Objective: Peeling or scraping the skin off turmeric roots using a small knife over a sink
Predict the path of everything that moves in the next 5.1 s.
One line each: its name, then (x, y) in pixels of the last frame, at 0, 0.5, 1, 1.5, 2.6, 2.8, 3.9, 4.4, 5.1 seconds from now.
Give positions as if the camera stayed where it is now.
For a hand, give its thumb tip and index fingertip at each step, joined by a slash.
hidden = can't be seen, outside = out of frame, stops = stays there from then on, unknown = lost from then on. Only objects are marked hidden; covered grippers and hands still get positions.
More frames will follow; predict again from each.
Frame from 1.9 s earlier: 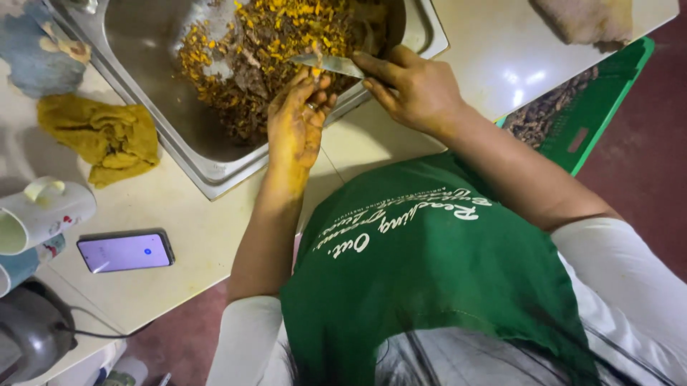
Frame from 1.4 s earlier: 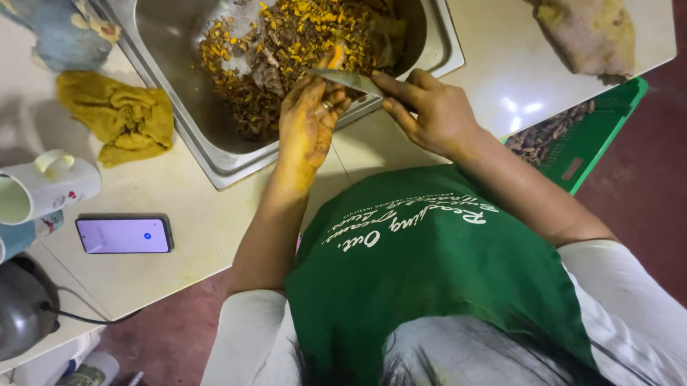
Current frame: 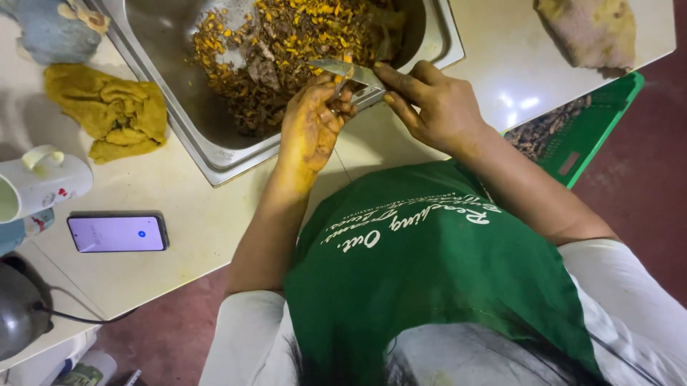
small kitchen knife: (365, 76) (394, 23) (363, 71) (376, 74) (366, 90) (391, 59) (370, 70) (378, 73) (402, 54)
small turmeric root: (343, 75) (353, 86) (343, 78) (355, 66) (358, 78) (354, 75) (354, 57) (359, 76) (349, 75)
left hand: (333, 92)/(335, 80) (331, 97)/(343, 94) (338, 92)/(338, 78) (338, 81)/(350, 65) (346, 91)/(350, 90) (338, 93)/(351, 82) (347, 82)/(349, 72) (351, 87)/(356, 78) (346, 94)/(345, 69)
right hand: (388, 100)/(380, 70) (410, 50)/(407, 20) (391, 90)/(383, 59) (400, 95)/(390, 62) (387, 107)/(378, 78) (410, 79)/(404, 59) (394, 93)/(386, 60) (403, 98)/(395, 64) (430, 81)/(419, 52)

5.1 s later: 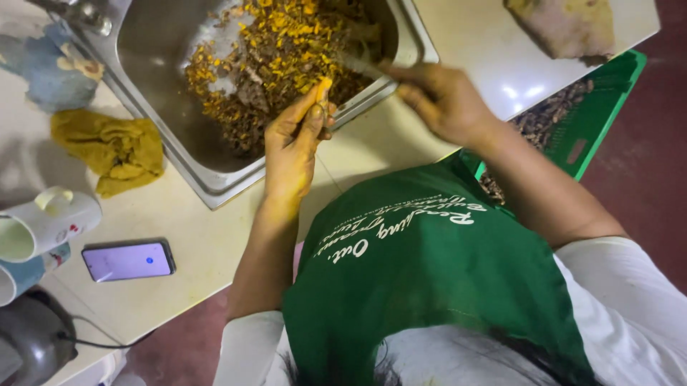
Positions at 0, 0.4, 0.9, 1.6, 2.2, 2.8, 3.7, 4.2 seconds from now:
small kitchen knife: (370, 68) (355, 88) (353, 96) (351, 104) (383, 81) (352, 112) (352, 110) (366, 91)
small turmeric root: (323, 92) (328, 100) (323, 100) (329, 98) (304, 87) (325, 92) (329, 91) (329, 103)
left hand: (322, 110)/(319, 86) (325, 119)/(324, 95) (322, 112)/(325, 90) (324, 119)/(326, 98) (303, 111)/(298, 85) (324, 116)/(321, 98) (321, 117)/(323, 93) (324, 113)/(328, 92)
right hand: (399, 91)/(387, 64) (380, 107)/(367, 83) (386, 115)/(370, 85) (385, 120)/(367, 98) (406, 104)/(395, 85) (374, 125)/(365, 103) (374, 124)/(361, 98) (389, 106)/(381, 79)

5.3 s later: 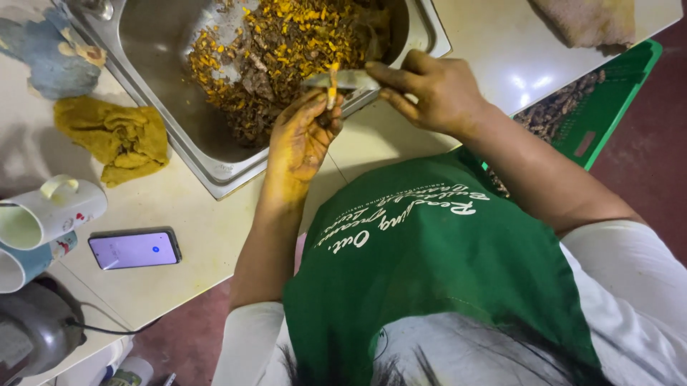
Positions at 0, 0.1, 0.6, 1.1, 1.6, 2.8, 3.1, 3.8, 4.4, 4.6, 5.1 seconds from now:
small kitchen knife: (361, 79) (363, 75) (366, 67) (368, 54) (377, 58) (378, 47) (387, 84) (388, 73) (370, 52) (375, 69) (382, 69)
small turmeric root: (333, 87) (333, 84) (327, 83) (342, 90) (314, 86) (392, 105) (347, 83) (356, 64) (351, 70) (346, 64) (357, 77)
left hand: (325, 104)/(329, 92) (323, 102)/(327, 88) (324, 101)/(320, 81) (334, 110)/(333, 89) (330, 103)/(319, 79) (388, 107)/(376, 78) (351, 96)/(336, 64) (361, 82)/(351, 54) (348, 77)/(341, 56) (345, 79)/(334, 47) (355, 86)/(352, 63)
right hand: (381, 95)/(370, 70) (384, 88)/(376, 63) (390, 87)/(383, 56) (388, 75)/(379, 46) (401, 65)/(398, 56) (405, 63)/(389, 34) (412, 89)/(393, 63) (411, 84)/(398, 59) (397, 56)/(382, 35) (400, 81)/(387, 57) (407, 79)/(392, 54)

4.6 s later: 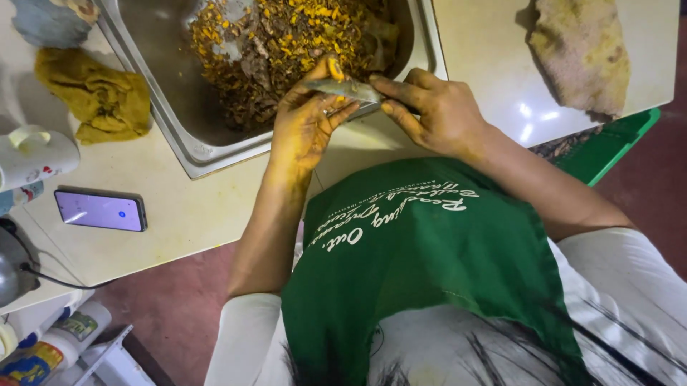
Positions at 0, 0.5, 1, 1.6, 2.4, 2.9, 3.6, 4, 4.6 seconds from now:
small kitchen knife: (363, 92) (370, 93) (359, 80) (368, 95) (360, 87) (357, 85) (358, 79) (370, 60) (357, 96)
small turmeric root: (337, 79) (345, 95) (343, 91) (344, 90) (343, 74) (350, 90) (349, 91) (346, 75) (346, 74)
left hand: (333, 94)/(328, 60) (341, 104)/(344, 79) (339, 97)/(344, 78) (341, 104)/(341, 76) (339, 93)/(339, 88) (350, 100)/(355, 91) (345, 97)/(349, 86) (344, 94)/(345, 76) (341, 96)/(342, 70)
right hand: (385, 110)/(377, 83) (392, 108)/(383, 81) (375, 87)/(361, 84) (389, 109)/(381, 83) (380, 106)/(373, 71) (364, 101)/(354, 57) (370, 98)/(354, 53) (380, 66)/(388, 92) (363, 111)/(360, 48)

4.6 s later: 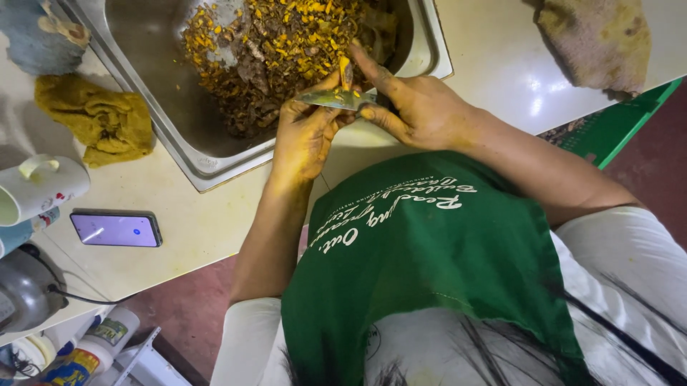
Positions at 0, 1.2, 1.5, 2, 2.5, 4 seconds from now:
small kitchen knife: (359, 101) (354, 76) (352, 91) (356, 77) (357, 83) (362, 92)
small turmeric root: (346, 77) (347, 94) (344, 76) (345, 87) (349, 92) (350, 87)
left hand: (342, 101)/(341, 73) (340, 100)/(345, 83) (345, 97)/(348, 89) (342, 95)/(344, 80) (343, 95)/(347, 84) (345, 97)/(351, 88)
right hand: (366, 116)/(358, 50) (366, 91)/(350, 55) (364, 101)/(349, 50) (368, 88)/(354, 64) (368, 97)/(353, 53) (372, 105)/(360, 53)

